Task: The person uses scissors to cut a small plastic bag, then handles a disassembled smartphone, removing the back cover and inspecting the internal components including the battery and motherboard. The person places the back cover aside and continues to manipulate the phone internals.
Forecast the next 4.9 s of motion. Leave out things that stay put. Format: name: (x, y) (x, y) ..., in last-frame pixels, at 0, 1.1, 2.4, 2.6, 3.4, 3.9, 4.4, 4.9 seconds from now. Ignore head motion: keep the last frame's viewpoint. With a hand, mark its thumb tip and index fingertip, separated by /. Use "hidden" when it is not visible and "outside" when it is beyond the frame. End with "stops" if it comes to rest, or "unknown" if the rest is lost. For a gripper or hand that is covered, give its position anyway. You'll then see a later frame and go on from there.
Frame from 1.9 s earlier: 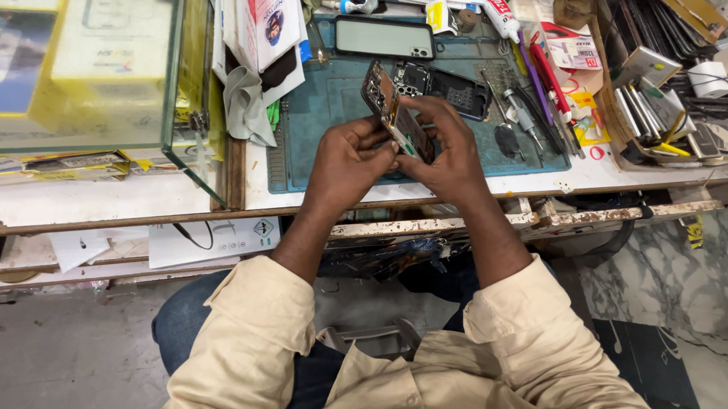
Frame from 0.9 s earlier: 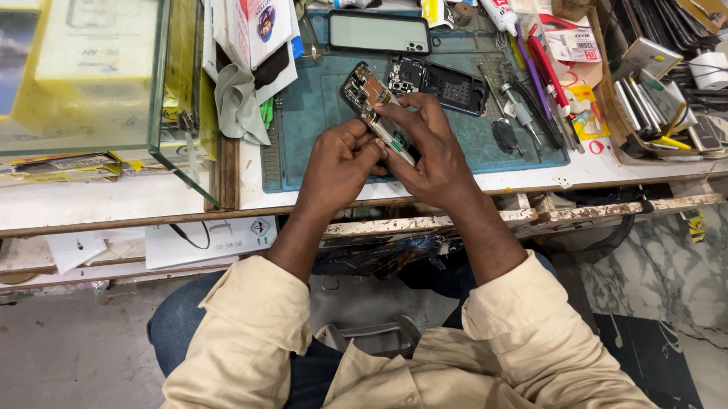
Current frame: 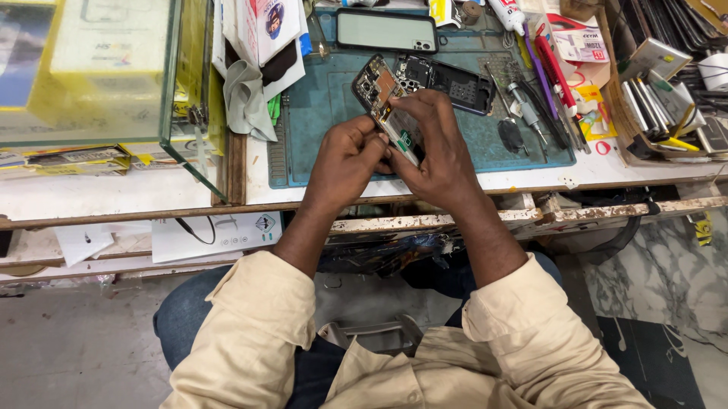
opened smartphone with exposed battery and motherboard: (389, 109) (399, 108) outside outside outside outside outside outside
left hand: (383, 136)/(392, 142) (396, 130)/(403, 118) outside outside outside/(175, 402) outside/(181, 399) outside/(183, 399) outside/(187, 390)
right hand: (391, 150)/(396, 98) (396, 142)/(397, 99) outside outside outside outside outside outside

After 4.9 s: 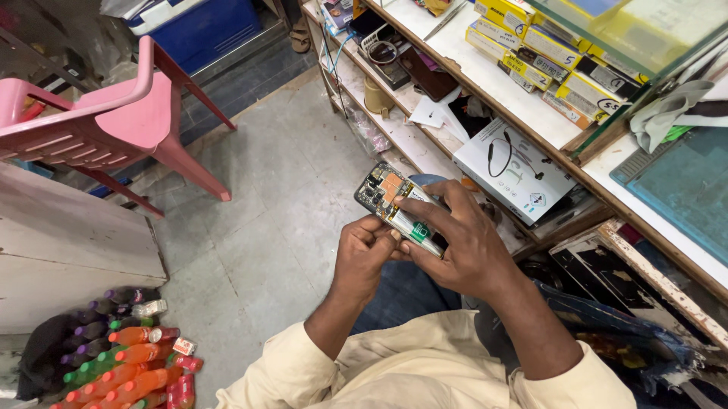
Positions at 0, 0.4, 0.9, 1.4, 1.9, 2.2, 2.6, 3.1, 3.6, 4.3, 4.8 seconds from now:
opened smartphone with exposed battery and motherboard: (400, 210) (403, 210) (405, 212) (408, 208) (413, 208) (414, 209) (415, 211) (418, 212) (420, 212) (428, 212) (501, 208)
left hand: (395, 233)/(407, 226) (396, 233)/(408, 231) (398, 233)/(410, 230) (402, 229)/(414, 224) (406, 228)/(418, 224) (408, 230)/(420, 225) (409, 230)/(421, 225) (411, 234)/(423, 228) (412, 234)/(425, 227) (419, 232)/(430, 230) (463, 238)/(474, 205)
right hand: (406, 249)/(401, 198) (408, 250)/(405, 199) (410, 251)/(407, 200) (414, 247)/(409, 197) (418, 247)/(414, 197) (417, 250)/(416, 199) (419, 250)/(417, 199) (422, 252)/(421, 202) (425, 252)/(423, 202) (431, 250)/(432, 202) (526, 232)/(503, 190)

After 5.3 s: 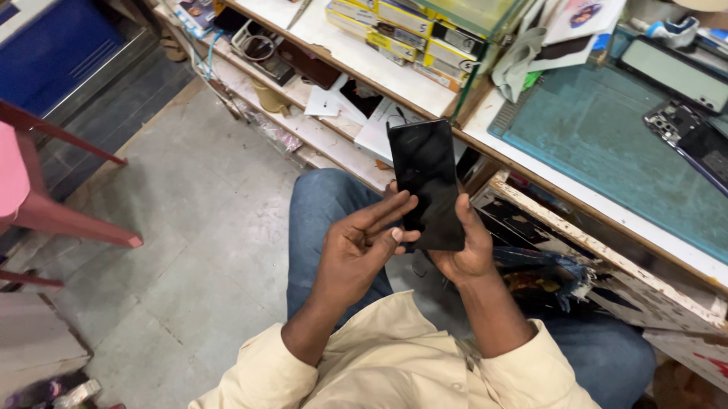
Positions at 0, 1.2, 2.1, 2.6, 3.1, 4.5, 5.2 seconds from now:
opened smartphone with exposed battery and motherboard: (427, 185) (607, 158) (601, 161) (611, 170) (611, 170) hidden (613, 170)
left hand: (399, 231)/(402, 193) (460, 281)/(476, 257) (571, 176)/(594, 107) (574, 184)/(583, 119) (574, 185)/(583, 119) unknown
right hand: (469, 197)/(416, 170) (591, 188)/(614, 155) (594, 187)/(606, 162) (685, 183)/(714, 153) (677, 196)/outside (663, 196)/(712, 142) (671, 204)/(709, 143)

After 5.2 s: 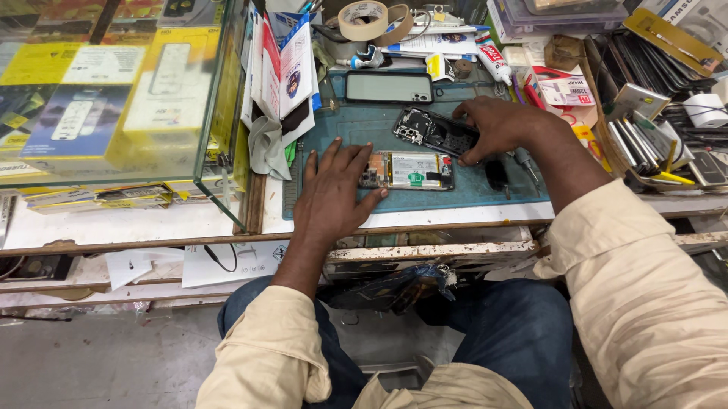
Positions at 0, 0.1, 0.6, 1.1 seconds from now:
left hand: (385, 191)/(368, 144) (382, 191)/(368, 146) (372, 183)/(364, 139) (380, 164)/(369, 119)
right hand: (457, 170)/(447, 113) (457, 169)/(447, 112) (452, 173)/(448, 115) (436, 151)/(448, 96)

